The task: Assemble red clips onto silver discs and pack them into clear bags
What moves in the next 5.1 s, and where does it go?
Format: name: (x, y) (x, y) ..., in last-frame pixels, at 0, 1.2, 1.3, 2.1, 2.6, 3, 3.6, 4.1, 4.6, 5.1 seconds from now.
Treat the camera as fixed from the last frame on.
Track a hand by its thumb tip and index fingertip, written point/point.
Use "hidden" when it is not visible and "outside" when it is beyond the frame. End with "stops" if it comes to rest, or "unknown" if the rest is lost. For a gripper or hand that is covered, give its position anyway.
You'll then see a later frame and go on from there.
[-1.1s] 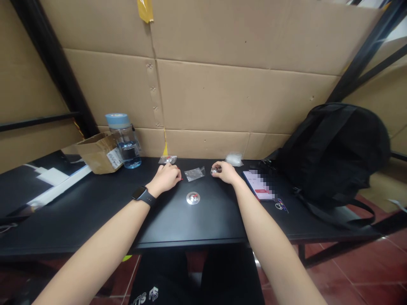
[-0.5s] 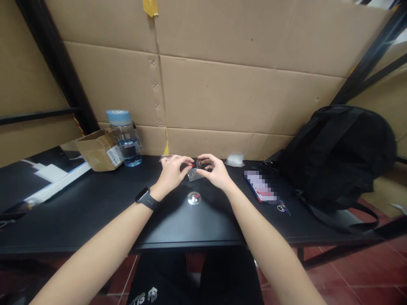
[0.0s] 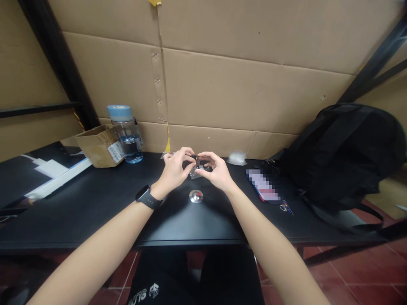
left hand: (194, 163)/(194, 154) (194, 164)/(194, 160) (195, 163)/(193, 159) (197, 165)/(193, 166) (198, 163)/(196, 164) (198, 164)/(195, 163) (199, 166)/(191, 157) (197, 166)/(191, 157) (195, 163)/(192, 158) (197, 162)/(194, 160)
right hand: (196, 171)/(199, 156) (198, 175)/(200, 157) (198, 175)/(200, 157) (201, 175)/(204, 155) (201, 175)/(205, 155) (202, 174)/(205, 155) (201, 177)/(204, 157) (198, 175)/(202, 157) (203, 169)/(207, 154) (202, 171)/(205, 155)

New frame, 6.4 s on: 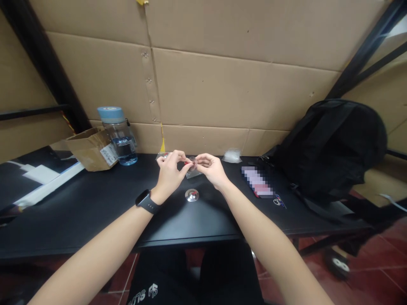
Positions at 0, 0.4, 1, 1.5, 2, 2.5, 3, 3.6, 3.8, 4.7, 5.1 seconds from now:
silver disc with red clip: (191, 195) (191, 195) (191, 195) (191, 195) (193, 191) (197, 167) (194, 167) (205, 161) (210, 167) (204, 175) (201, 172)
silver disc: (195, 163) (197, 166) (195, 169) (184, 167) (184, 162) (190, 166) (193, 167) (203, 161) (208, 167) (202, 175) (200, 172)
small red clip: (190, 164) (195, 168) (193, 170) (181, 165) (181, 162) (186, 164) (189, 166) (200, 161) hidden hidden hidden
left hand: (190, 164)/(186, 159) (194, 168)/(191, 160) (196, 175)/(193, 164) (184, 166)/(182, 158) (183, 162)/(180, 156) (191, 165)/(184, 158) (193, 166)/(187, 159) (195, 183)/(197, 174) (196, 191)/(199, 185) (190, 192)/(200, 187) (190, 192)/(200, 187)
right hand: (193, 167)/(196, 161) (198, 169)/(198, 160) (196, 169)/(197, 164) (193, 192)/(192, 185) (197, 189)/(195, 191) (198, 163)/(198, 166) (195, 165)/(193, 160) (202, 163)/(200, 154) (206, 174)/(201, 165) (205, 183)/(199, 176) (199, 178)/(197, 172)

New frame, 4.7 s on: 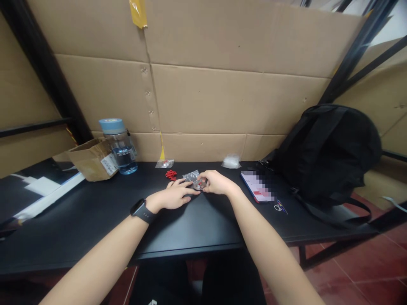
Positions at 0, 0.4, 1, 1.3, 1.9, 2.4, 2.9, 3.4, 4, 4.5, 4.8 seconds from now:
silver disc with red clip: (203, 182) (200, 179) (199, 177) (197, 179) (197, 178) (197, 181) (194, 179) (195, 181) (180, 163) stops
silver disc: (201, 182) (199, 179) (198, 177) (196, 179) (196, 178) (196, 181) (192, 179) (193, 181) (180, 163) hidden hidden
small clear bag: (193, 180) (192, 182) (196, 185) (196, 186) (197, 177) (196, 181) (193, 179) (193, 181) (179, 163) stops
left hand: (189, 199)/(200, 194) (190, 200)/(200, 194) (191, 195)/(195, 194) (184, 185)/(192, 180) (188, 181)/(185, 184) (192, 186)/(193, 170) (187, 178)/(188, 168) (189, 181)/(188, 173) (161, 170)/(161, 167) (165, 169)/(167, 168) (166, 166)/(167, 165)
right hand: (205, 190)/(198, 183) (198, 185)/(196, 178) (196, 180)/(196, 176) (206, 183)/(200, 179) (202, 180)/(204, 179) (202, 185)/(194, 175) (200, 180)/(196, 168) (198, 184)/(193, 181) (186, 172)/(179, 167) (210, 167)/(209, 164) (227, 171)/(226, 170)

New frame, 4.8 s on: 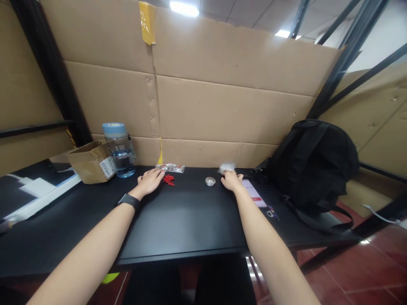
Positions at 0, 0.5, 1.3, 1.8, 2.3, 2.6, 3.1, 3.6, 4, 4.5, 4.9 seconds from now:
small clear bag: hidden (227, 169) (194, 176) stops
silver disc: (211, 181) (211, 181) (210, 181) (210, 181) (207, 176) (192, 177) stops
small red clip: hidden hidden (171, 178) (175, 178) (178, 178) (181, 177) (185, 177) (183, 175) (184, 174) stops
left hand: (164, 171)/(165, 170) (170, 175)/(171, 176) (172, 184)/(171, 185) (175, 178)/(174, 181) (181, 179)/(180, 178) (185, 179)/(182, 175) (187, 179)/(187, 177) (185, 176)/(183, 172) stops
right hand: (223, 177)/(222, 176) (220, 178)/(219, 172) (201, 182)/(198, 175) (209, 185)/(207, 178) (206, 179)/(205, 171) (193, 182)/(193, 170) (190, 184)/(190, 171) (190, 185)/(191, 171) (187, 184)/(190, 170) (188, 180)/(189, 175) (190, 177)/(190, 180)

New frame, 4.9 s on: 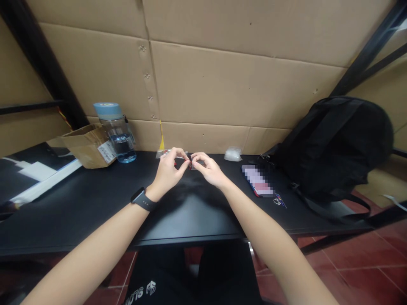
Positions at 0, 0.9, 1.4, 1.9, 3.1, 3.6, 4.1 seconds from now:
silver disc: (191, 162) (198, 184) stops
small red clip: (189, 161) (198, 181) stops
silver disc: hidden (213, 165) (213, 167) (214, 167) (193, 162) (191, 162) (189, 160)
small red clip: hidden (173, 166) (177, 164) (183, 162) (187, 160) stops
left hand: (188, 160)/(186, 157) (171, 169)/(173, 165) (174, 169)/(177, 166) (186, 165)/(186, 160) (188, 162)/(188, 155) stops
right hand: (193, 163)/(193, 166) (210, 168)/(209, 164) (213, 172)/(212, 162) (215, 172)/(213, 163) (194, 170)/(196, 160) (193, 168)/(195, 156) (190, 169)/(193, 157)

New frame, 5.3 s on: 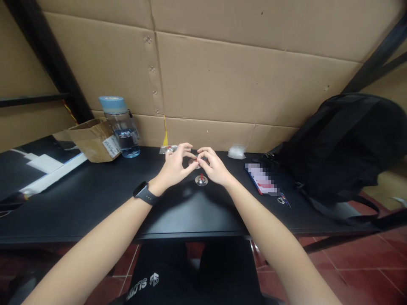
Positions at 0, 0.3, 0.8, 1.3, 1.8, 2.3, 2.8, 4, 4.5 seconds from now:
small clear bag: (202, 160) (202, 160) (202, 160) (202, 160) (202, 160) (202, 160) (202, 167) (199, 171) (198, 172)
silver disc: (201, 180) (201, 180) (201, 181) (197, 164) (198, 164) (210, 163) (213, 172) (202, 167) (200, 167)
small red clip: (202, 177) (202, 176) (203, 175) (200, 164) (207, 163) (214, 163) hidden hidden hidden
silver disc: (197, 160) (195, 166) (187, 166) (194, 164) (196, 164) (207, 163) (211, 172) (200, 167) (198, 167)
small red clip: (195, 162) (193, 167) (184, 162) (191, 164) (193, 164) hidden hidden hidden hidden
left hand: (198, 162)/(195, 149) (197, 170)/(196, 154) (187, 164)/(188, 153) (192, 164)/(190, 155) (197, 165)/(193, 156) (199, 176)/(201, 169) (202, 187)/(202, 180) (197, 190)/(203, 181) (195, 187)/(200, 181)
right hand: (198, 160)/(198, 163) (197, 163)/(196, 165) (201, 180)/(201, 180) (199, 164)/(200, 165) (198, 162)/(195, 159) (208, 172)/(203, 162) (211, 183)/(209, 174) (202, 166)/(201, 162) (199, 171)/(198, 163)

